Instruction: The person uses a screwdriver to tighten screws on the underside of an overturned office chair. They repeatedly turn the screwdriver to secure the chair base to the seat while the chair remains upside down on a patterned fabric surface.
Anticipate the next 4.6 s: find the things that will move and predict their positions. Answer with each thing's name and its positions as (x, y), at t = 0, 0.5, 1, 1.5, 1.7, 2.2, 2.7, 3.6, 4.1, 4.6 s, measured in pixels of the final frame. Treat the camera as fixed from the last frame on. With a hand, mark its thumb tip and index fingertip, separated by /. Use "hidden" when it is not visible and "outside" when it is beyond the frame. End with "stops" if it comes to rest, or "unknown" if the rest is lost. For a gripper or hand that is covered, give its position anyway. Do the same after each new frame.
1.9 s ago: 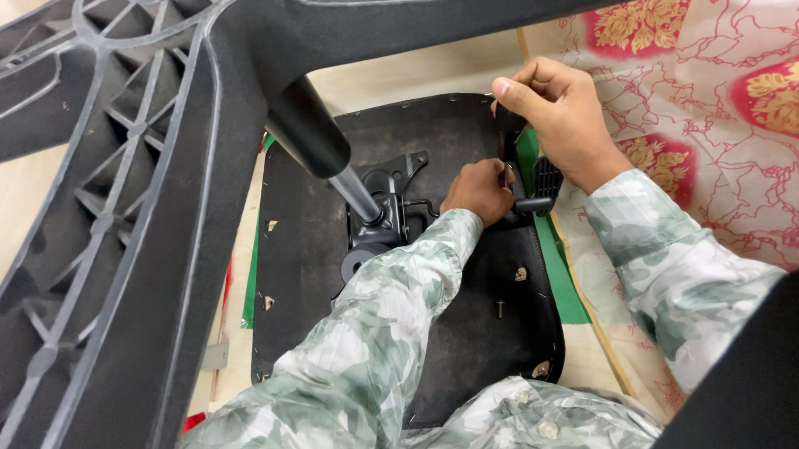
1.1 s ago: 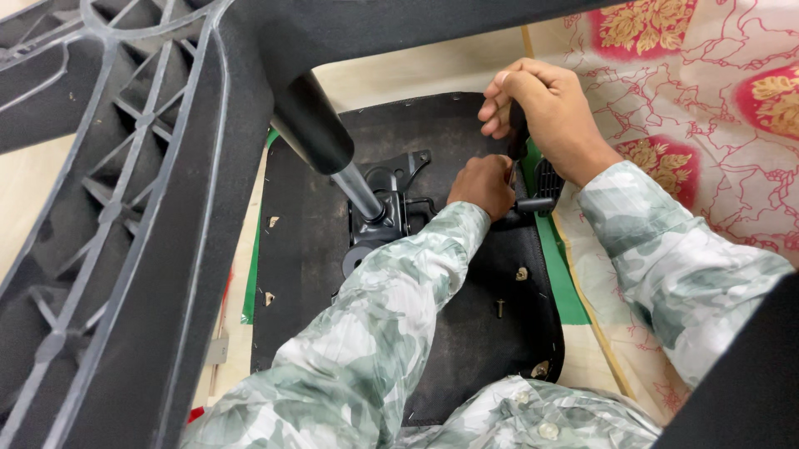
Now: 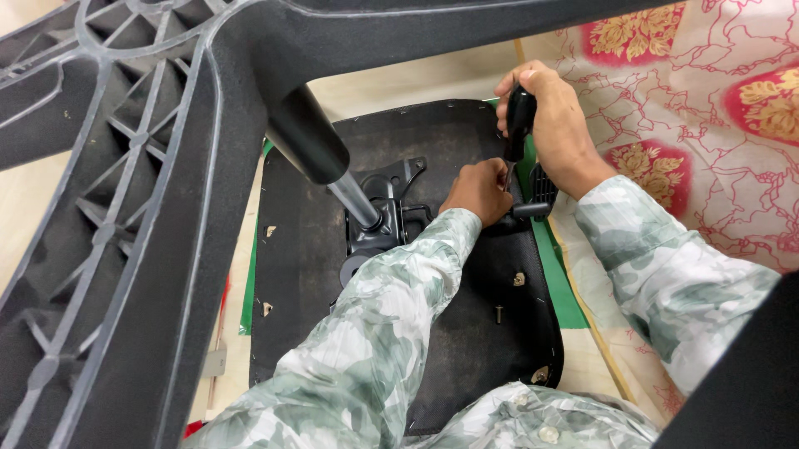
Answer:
black-handled screwdriver: (516, 135) (509, 144) (510, 141) (500, 146) (506, 151) (518, 139) (501, 146) (515, 136) (497, 147) (498, 154)
right hand: (531, 68)/(503, 94) (502, 95)/(507, 110) (506, 71)/(500, 109) (497, 94)/(484, 110) (490, 105)/(507, 114) (525, 53)/(510, 99) (491, 102)/(490, 113) (531, 56)/(507, 95) (486, 97)/(478, 120) (481, 117)/(485, 125)

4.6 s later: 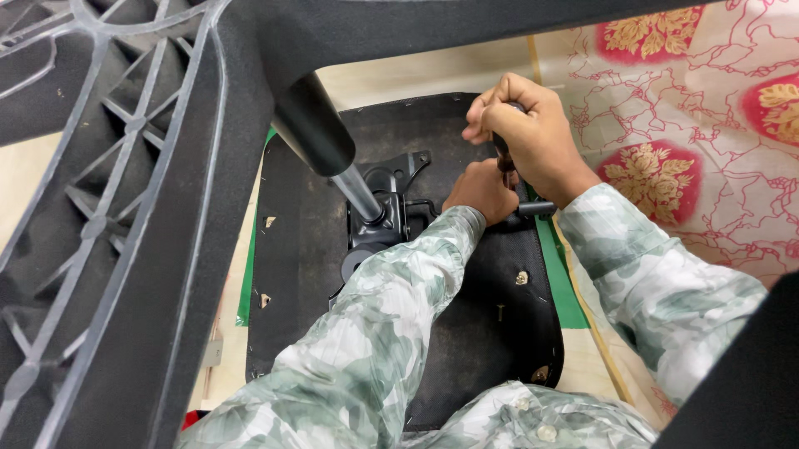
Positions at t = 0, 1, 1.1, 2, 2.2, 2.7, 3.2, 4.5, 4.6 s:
black-handled screwdriver: (504, 150) (515, 143) (513, 142) (521, 142) (520, 144) (510, 137) (520, 142) stops
right hand: (488, 110)/(492, 119) (506, 68)/(507, 107) (506, 70)/(505, 110) (510, 89)/(516, 106) (512, 65)/(510, 109) (507, 93)/(505, 104) (521, 89)/(507, 107) (512, 77)/(505, 115) (499, 82)/(494, 114)

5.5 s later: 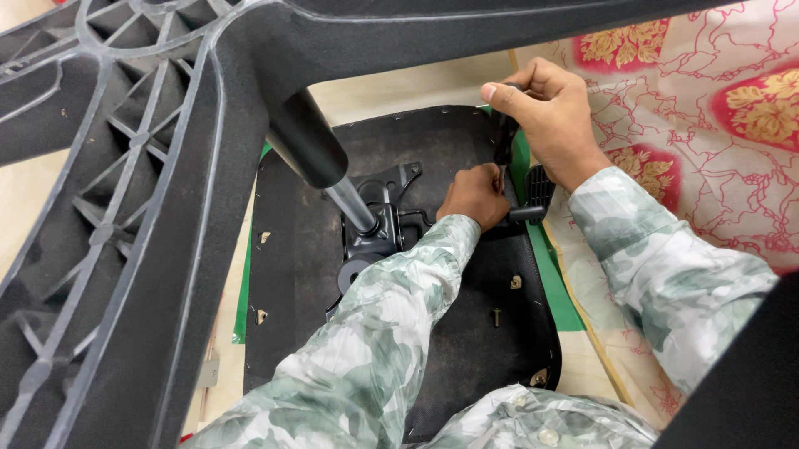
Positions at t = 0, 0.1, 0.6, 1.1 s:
right hand: (491, 90)/(502, 97) (503, 85)/(529, 93) (499, 80)/(495, 110) (504, 85)/(485, 108)

